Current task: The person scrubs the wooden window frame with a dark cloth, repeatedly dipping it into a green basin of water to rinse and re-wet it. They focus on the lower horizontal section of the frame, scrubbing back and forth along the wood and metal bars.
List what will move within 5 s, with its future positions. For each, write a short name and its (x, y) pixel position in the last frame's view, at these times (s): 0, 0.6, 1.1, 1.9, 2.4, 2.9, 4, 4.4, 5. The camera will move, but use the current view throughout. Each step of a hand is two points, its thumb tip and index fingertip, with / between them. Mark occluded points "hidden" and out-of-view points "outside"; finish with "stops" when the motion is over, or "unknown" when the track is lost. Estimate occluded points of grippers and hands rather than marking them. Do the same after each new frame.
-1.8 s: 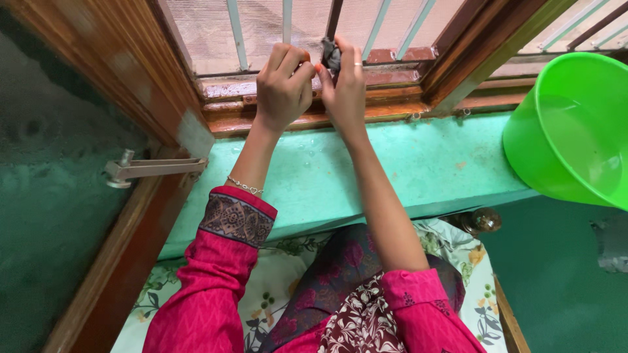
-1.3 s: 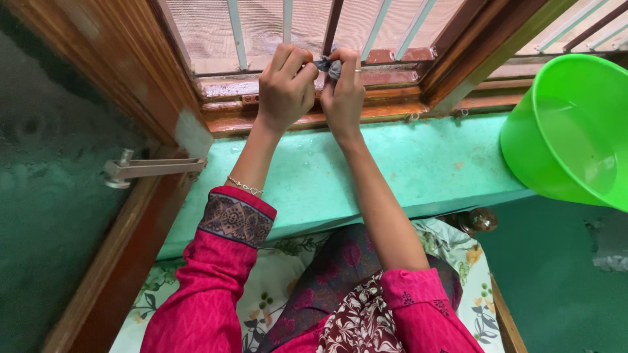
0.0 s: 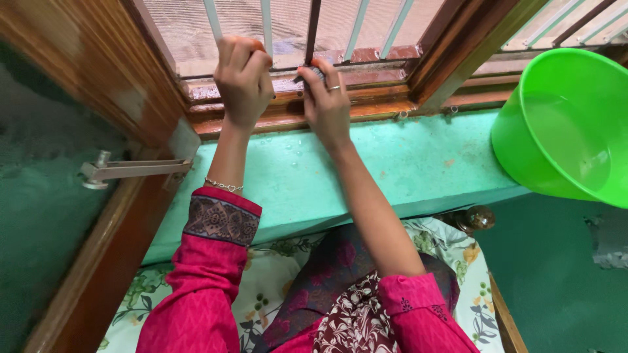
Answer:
dark grey patterned cloth: (310, 75) (281, 62) (281, 54) (275, 59) (277, 57) (318, 82) (279, 44) (278, 53) (277, 65)
right hand: (309, 86)/(305, 68) (298, 68)/(291, 48) (295, 60)/(292, 34) (284, 67)/(277, 56) (292, 70)/(286, 64) (329, 78)/(321, 65) (292, 57)/(288, 22) (294, 46)/(287, 20) (288, 60)/(279, 53)

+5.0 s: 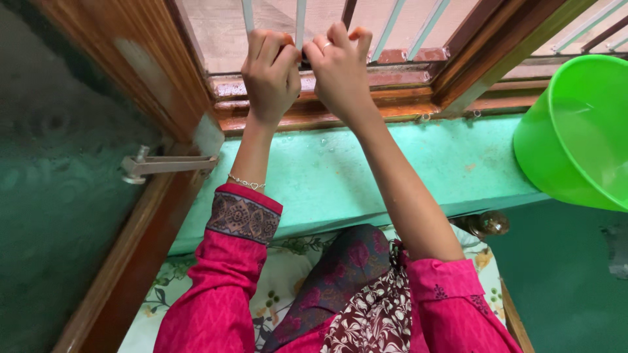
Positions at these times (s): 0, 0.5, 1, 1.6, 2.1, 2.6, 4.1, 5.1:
dark grey patterned cloth: (305, 65) (299, 138) (306, 67) (325, 43) (456, 112) (611, 140) outside outside
left hand: (295, 52)/(293, 58) (290, 51)/(292, 57) (289, 54)/(290, 58) (290, 51)/(291, 57) (289, 51)/(288, 54) (480, 109)/(480, 110) (588, 107)/(611, 102) outside
right hand: (317, 59)/(308, 52) (313, 137)/(304, 125) (312, 63)/(309, 51) (326, 66)/(324, 37) (464, 113)/(454, 91) outside outside outside

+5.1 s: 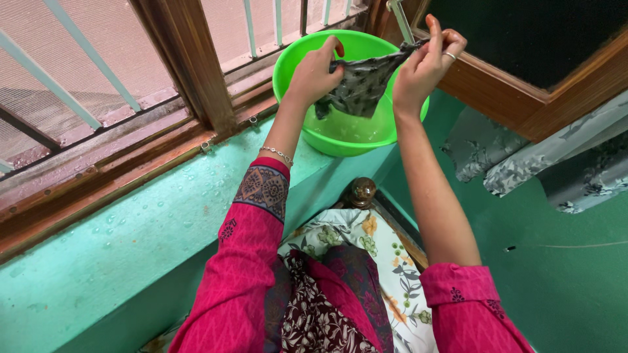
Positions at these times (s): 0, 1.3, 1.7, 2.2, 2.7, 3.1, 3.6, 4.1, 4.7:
dark grey patterned cloth: (360, 84) (369, 77) (366, 77) (342, 123) (342, 121) (342, 120) (341, 112) (354, 55) (341, 90)
left hand: (342, 66)/(338, 54) (324, 82)/(329, 69) (317, 90)/(325, 75) (316, 125)/(328, 123) (320, 105)/(322, 97) (323, 104)/(325, 99) (323, 84)/(323, 77) (308, 37)/(303, 26) (315, 57)/(317, 53)
right hand: (419, 54)/(426, 17) (416, 38)/(422, 45) (403, 44)/(408, 47) (360, 137)/(355, 127) (363, 125)/(355, 116) (365, 125)/(357, 116) (363, 93)/(359, 89) (409, 36)/(412, 30) (367, 83)/(368, 79)

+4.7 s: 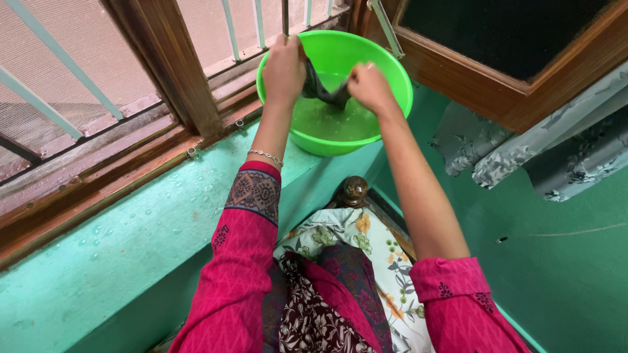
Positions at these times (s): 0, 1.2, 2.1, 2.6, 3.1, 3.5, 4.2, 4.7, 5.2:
dark grey patterned cloth: (325, 90) (340, 60) (329, 81) (339, 60) (343, 58) (351, 55) (345, 64) (341, 69) (332, 77)
left hand: (297, 57)/(298, 54) (294, 38)/(292, 29) (322, 65)/(332, 55) (319, 58)/(329, 44) (333, 69)/(331, 54) (323, 71)/(326, 55) (314, 87)/(319, 83) (316, 74)/(317, 72) (304, 72)/(310, 70)
right hand: (351, 82)/(352, 78) (382, 40)/(383, 31) (341, 63)/(342, 48) (344, 78)/(342, 63) (329, 65)/(339, 54) (349, 64)/(339, 47) (332, 71)/(347, 87) (328, 72)/(339, 73) (331, 85)/(334, 71)

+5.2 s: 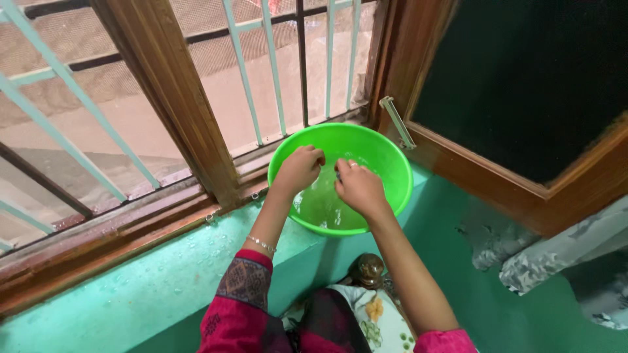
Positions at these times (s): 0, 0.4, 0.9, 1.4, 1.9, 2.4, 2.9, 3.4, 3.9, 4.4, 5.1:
dark grey patterned cloth: (339, 174) (345, 178) (348, 174) (372, 155) (239, 191) (108, 226) (46, 205) (62, 221) (41, 221) (6, 225) outside
left hand: (316, 166)/(322, 164) (327, 176)/(333, 172) (334, 185)/(336, 175) (332, 179)/(336, 172) (315, 190)/(319, 177) (30, 252)/(28, 256) (103, 248)/(99, 249) (100, 248)/(94, 254) (111, 248)/(108, 252) (122, 247)/(122, 246) (141, 243)/(146, 239)
right hand: (337, 181)/(341, 169) (339, 187)/(343, 169) (340, 183)/(345, 165) (358, 152)/(367, 144) (396, 156)/(395, 155) (112, 233)/(97, 207) (40, 204)/(47, 196) (74, 220)/(57, 213) (67, 224)/(42, 215) (46, 232)/(7, 231) (10, 251)/outside

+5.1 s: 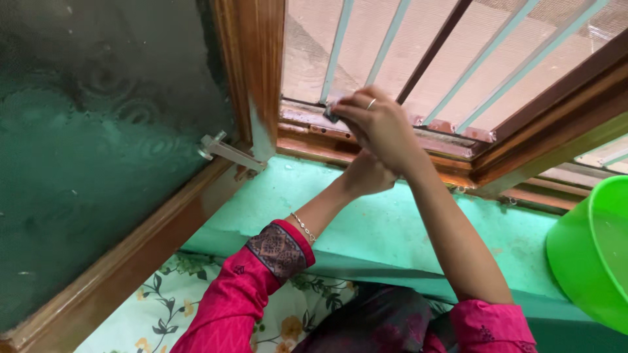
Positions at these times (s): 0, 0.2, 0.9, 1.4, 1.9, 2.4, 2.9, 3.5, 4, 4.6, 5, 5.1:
dark grey patterned cloth: (332, 113) (325, 86) (296, 95) (302, 81) (293, 90) (282, 89) (299, 75) (288, 95) (295, 91) (290, 84) (291, 87) (298, 91)
left hand: (396, 169)/(401, 169) (398, 155)/(396, 148) (389, 152)/(384, 151) (388, 149)/(385, 151) (388, 152)/(386, 154) stops
right hand: (346, 121)/(334, 107) (328, 92)/(327, 82) (311, 104)/(298, 95) (308, 89)/(309, 67) (292, 102)/(298, 73) (294, 93)/(294, 77) (310, 84)/(305, 65) (306, 105)/(296, 98) (302, 93)/(301, 82) (300, 83)/(300, 83) (303, 86)/(299, 85) (308, 91)/(302, 87)

